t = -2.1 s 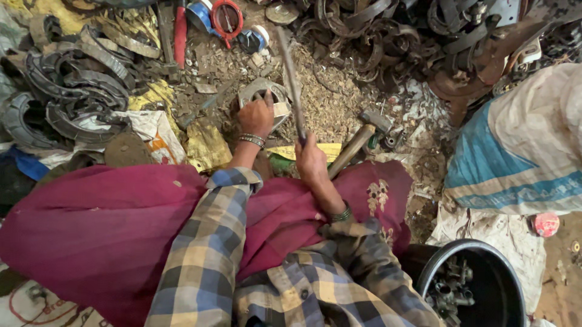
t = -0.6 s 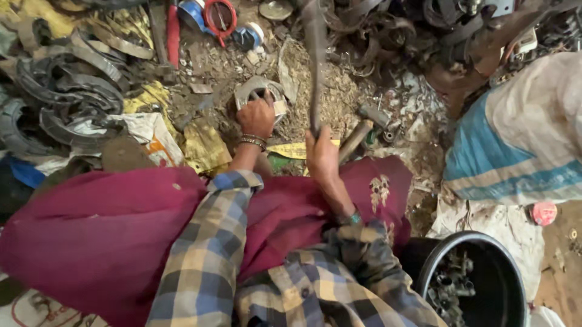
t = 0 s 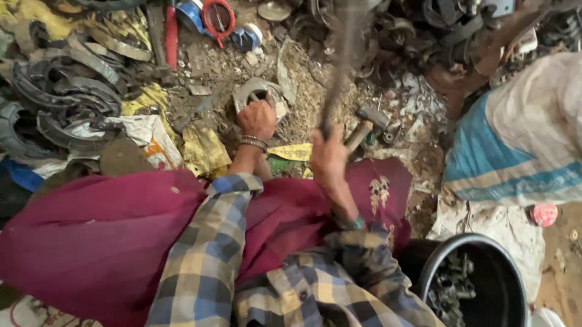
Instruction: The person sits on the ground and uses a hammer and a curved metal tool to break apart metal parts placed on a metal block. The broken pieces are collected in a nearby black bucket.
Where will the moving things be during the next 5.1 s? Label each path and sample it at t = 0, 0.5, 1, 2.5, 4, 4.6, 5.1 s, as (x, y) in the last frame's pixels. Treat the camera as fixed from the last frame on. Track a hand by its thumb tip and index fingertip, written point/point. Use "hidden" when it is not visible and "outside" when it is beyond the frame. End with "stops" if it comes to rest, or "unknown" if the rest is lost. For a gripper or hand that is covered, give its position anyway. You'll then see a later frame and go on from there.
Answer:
curved metal blade: (339, 71) (313, 69) (298, 101) (307, 93) (316, 113) stops
curved brake shoe with tan lining: (276, 109) (280, 106) (276, 107) (281, 112) (273, 106) (270, 103) (265, 104)
left hand: (272, 97)/(265, 115) (276, 97)/(269, 115) (269, 88)/(262, 107) (281, 98)/(267, 115) (281, 103)/(262, 101) (279, 102)/(261, 102) (264, 89)/(262, 88)
right hand: (319, 134)/(323, 131) (306, 136)/(316, 132) (296, 147)/(306, 145) (305, 139)/(312, 140) (299, 146)/(308, 147) stops

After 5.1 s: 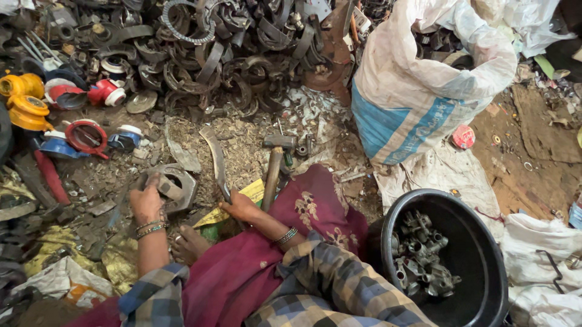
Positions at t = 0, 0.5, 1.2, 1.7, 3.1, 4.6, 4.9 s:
curved metal blade: (218, 166) (220, 166) (220, 166) (219, 165) (221, 165) (192, 160) (204, 152)
curved brake shoe with tan lining: (166, 187) (173, 184) (177, 178) (177, 178) (175, 177) (166, 175) (167, 172)
left hand: (156, 175)/(156, 175) (163, 172)/(158, 175) (164, 172)/(159, 184) (162, 169)/(161, 185) (159, 169)/(166, 192) (148, 167)/(164, 187) (150, 166)/(162, 183)

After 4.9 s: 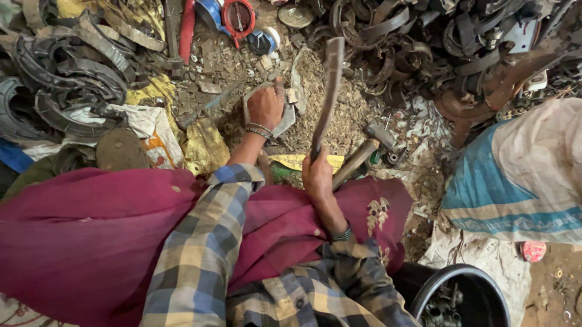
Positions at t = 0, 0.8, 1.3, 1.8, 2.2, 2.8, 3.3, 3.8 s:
curved metal blade: (328, 102) (372, 108) (382, 113) (389, 119) (335, 84) (326, 89) (308, 107) (354, 92)
left hand: (280, 80)/(274, 101) (282, 78)/(277, 102) (282, 78)/(278, 106) (286, 81)/(281, 111) (291, 83)/(283, 107) (296, 89)/(285, 105) (291, 83)/(282, 108) (288, 84)/(281, 105)
right hand: (306, 156)/(316, 149) (319, 156)/(329, 150) (321, 157)/(328, 152) (319, 158)/(330, 154) (319, 156)/(328, 146) (313, 150)/(325, 138) (311, 157)/(318, 150) (329, 140)/(336, 136)

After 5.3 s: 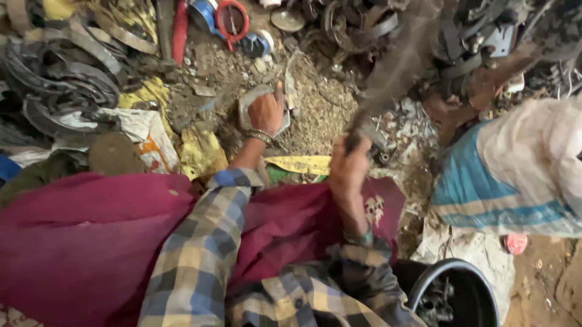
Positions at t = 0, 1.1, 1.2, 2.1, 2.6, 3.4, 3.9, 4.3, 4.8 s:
curved metal blade: (387, 82) (325, 95) (370, 80) (326, 89) (469, 187) (302, 101) (321, 88) (466, 147) (397, 76)
left hand: (281, 85)/(274, 108) (272, 82)/(266, 106) (272, 84)/(265, 107) (280, 87)/(271, 109) (280, 86)/(271, 109) (280, 86)/(272, 110) (276, 86)/(268, 110) (276, 87)/(267, 111) (269, 84)/(261, 107)
right hand: (340, 145)/(351, 139) (313, 155)/(323, 144) (331, 147)/(337, 145) (312, 141)/(319, 138) (371, 140)/(371, 137) (301, 150)/(309, 144) (309, 144)/(318, 138) (356, 142)/(362, 134) (344, 136)/(353, 132)

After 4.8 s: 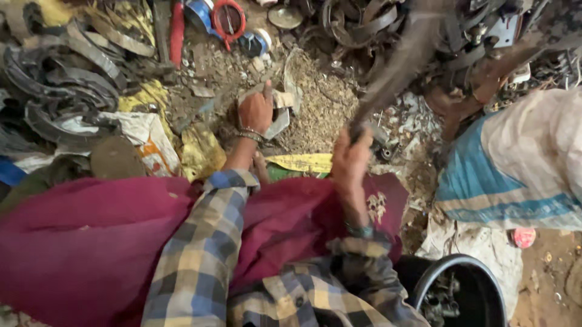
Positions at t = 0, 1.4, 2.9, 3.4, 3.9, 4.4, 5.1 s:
curved metal blade: (396, 73) (466, 153) (313, 111) (286, 101) (310, 120) stops
curved brake shoe with tan lining: (279, 99) (282, 106) (270, 100) (266, 100) (267, 100) (301, 126) (306, 137)
left hand: (269, 84)/(262, 107) (275, 89)/(266, 112) (257, 77)/(254, 103) (259, 85)/(253, 108) (254, 85)/(253, 99) (306, 122)/(287, 125) (302, 150)/(300, 141)
right hand: (344, 134)/(353, 131) (356, 136)/(363, 129) (304, 148)/(312, 139) (298, 153)/(304, 148) (299, 155)/(308, 153) (322, 136)/(303, 139) (310, 141)/(308, 142)

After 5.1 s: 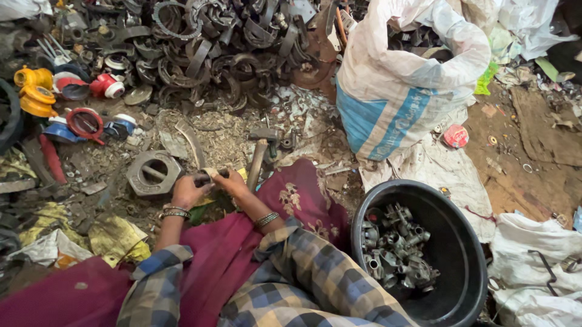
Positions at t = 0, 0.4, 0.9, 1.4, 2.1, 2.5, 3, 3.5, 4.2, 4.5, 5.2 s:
curved metal blade: (197, 156) (197, 156) (197, 156) (197, 156) (197, 156) (193, 166) (193, 166) (155, 121) (172, 98) (164, 166) (152, 146)
curved brake shoe with tan lining: (209, 174) (212, 176) (214, 187) (193, 164) (140, 163) (138, 175) (143, 168) stops
left hand: (212, 185)/(207, 179) (212, 189)/(203, 178) (209, 197)/(202, 186) (197, 176)/(187, 166) (143, 178)/(126, 172) (142, 186)/(124, 177) (149, 179)/(135, 179) (148, 179)/(134, 183) (147, 179)/(135, 177) (148, 179)/(136, 183) (136, 180)/(134, 180)
right hand: (213, 175)/(215, 176) (216, 173)/(217, 174) (218, 175)/(221, 185) (227, 180)/(227, 181) (215, 189)/(224, 188) (211, 194)/(223, 186) (210, 185)/(212, 189) (182, 187)/(184, 168) (176, 168)/(177, 160) (188, 197)/(191, 188) (186, 186)/(190, 173)

